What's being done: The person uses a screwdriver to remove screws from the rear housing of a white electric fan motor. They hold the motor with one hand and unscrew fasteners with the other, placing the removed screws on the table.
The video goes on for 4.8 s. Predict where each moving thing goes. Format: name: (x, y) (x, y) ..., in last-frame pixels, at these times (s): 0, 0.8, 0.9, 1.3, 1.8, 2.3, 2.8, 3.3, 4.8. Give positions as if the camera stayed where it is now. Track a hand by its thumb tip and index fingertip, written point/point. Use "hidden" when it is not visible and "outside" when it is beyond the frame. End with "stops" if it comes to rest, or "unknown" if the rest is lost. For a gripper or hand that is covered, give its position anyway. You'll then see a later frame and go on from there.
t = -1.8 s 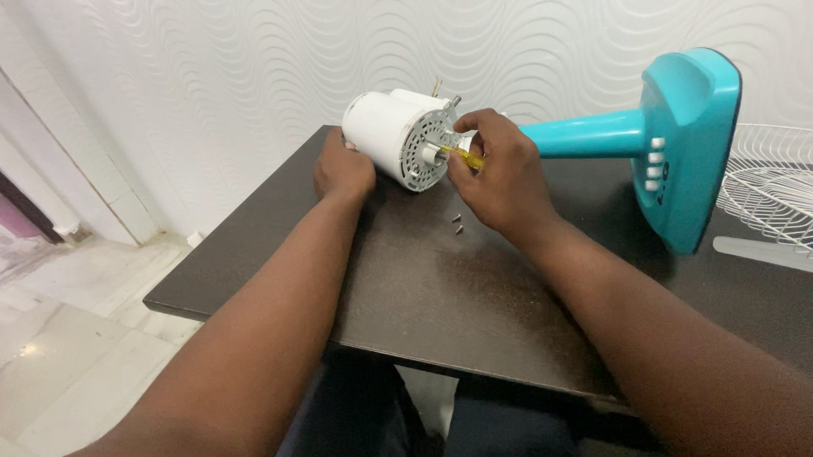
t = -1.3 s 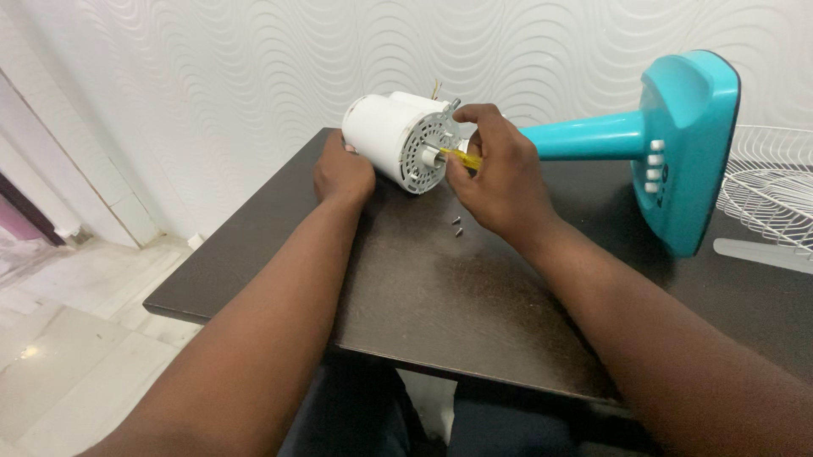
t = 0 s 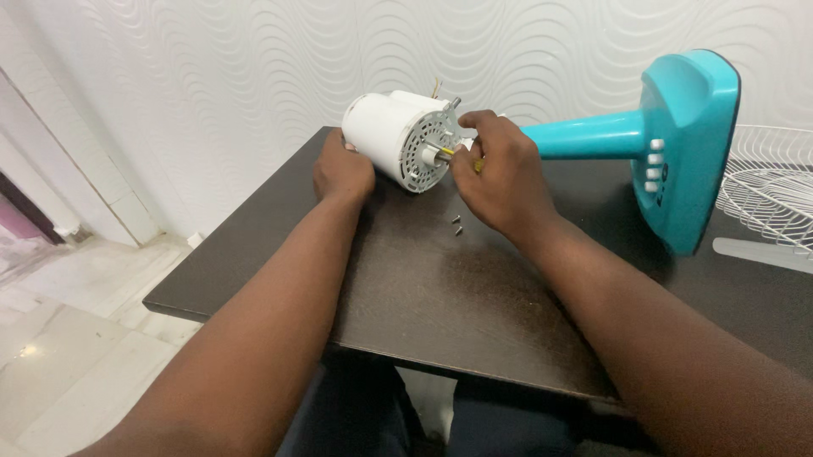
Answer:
yellow-handled screwdriver: (452, 152) (459, 148) (462, 147) (454, 146) (446, 139) (423, 130) (419, 132) (422, 133) (456, 144)
right hand: (461, 149)/(463, 118) (460, 149)/(462, 132) (456, 144)/(462, 130) (439, 152)/(455, 148) (437, 155)/(450, 143) (423, 148)/(434, 131) (421, 148)/(436, 135) (421, 147)/(438, 137) (460, 155)/(470, 150)

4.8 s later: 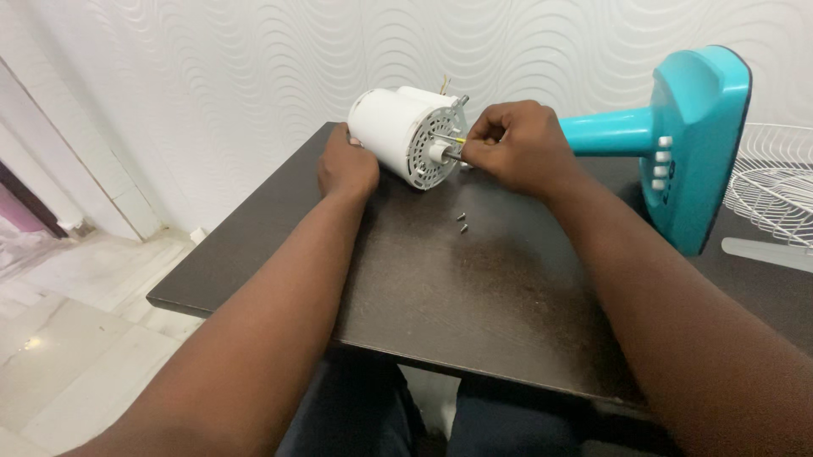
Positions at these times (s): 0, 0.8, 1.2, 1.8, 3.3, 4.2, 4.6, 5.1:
yellow-handled screwdriver: (462, 141) (460, 143) (469, 148) (455, 145) (431, 131) (432, 135) (445, 146) (504, 172)
small metal screw: hidden hidden hidden hidden hidden hidden (450, 205) (474, 208)
right hand: (467, 152)/(476, 147) (462, 141)/(476, 142) (456, 149)/(471, 140) (457, 145)/(472, 141) (430, 151)/(449, 135) (429, 153)/(439, 131) (438, 158)/(451, 147) (491, 187)/(504, 202)

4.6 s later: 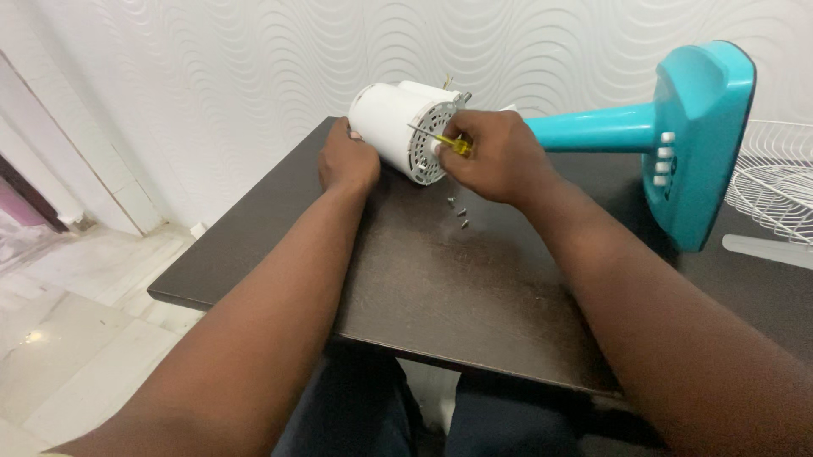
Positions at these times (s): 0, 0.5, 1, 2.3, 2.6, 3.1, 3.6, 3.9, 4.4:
yellow-handled screwdriver: (447, 141) (506, 168) (485, 187) (476, 174) (474, 171) (468, 163) (492, 143) (480, 139) (461, 147)
small metal screw: (451, 201) (475, 203) (464, 202) (454, 202) stops
left hand: (351, 131)/(349, 118) (352, 132)/(351, 121) (352, 131)/(351, 119) (349, 129)/(336, 115) (343, 113)/(323, 112) (434, 157)/(345, 89) (422, 155)/(342, 89) (418, 153)/(344, 89) (417, 153)/(355, 82)
right hand: (440, 153)/(453, 142) (492, 183)/(506, 197) (471, 235)/(471, 201) (476, 192)/(468, 189) (458, 162)/(465, 176) (464, 145)/(464, 171) (482, 156)/(502, 147) (480, 156)/(489, 137) (462, 158)/(459, 140)

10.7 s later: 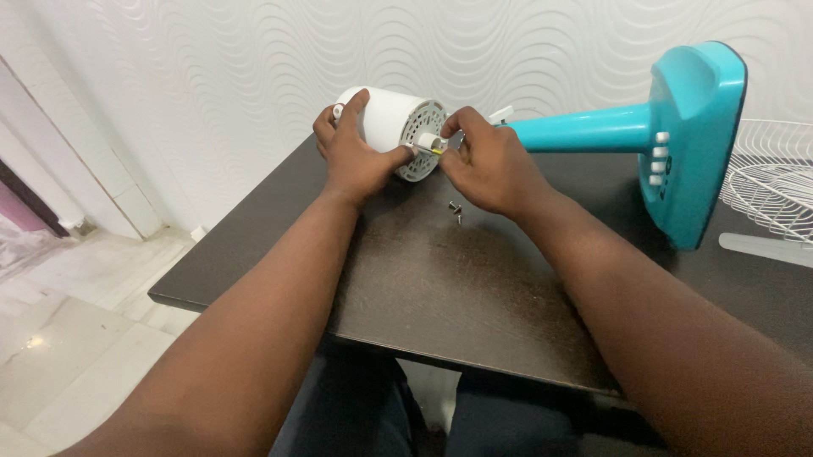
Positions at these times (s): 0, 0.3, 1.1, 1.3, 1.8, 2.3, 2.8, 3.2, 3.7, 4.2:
right hand: (449, 161)/(452, 137) (444, 162)/(449, 124) (444, 157)/(449, 119) (450, 146)/(452, 120) (447, 156)/(448, 112) (442, 155)/(442, 113) (444, 158)/(446, 107) (441, 165)/(436, 125) stops

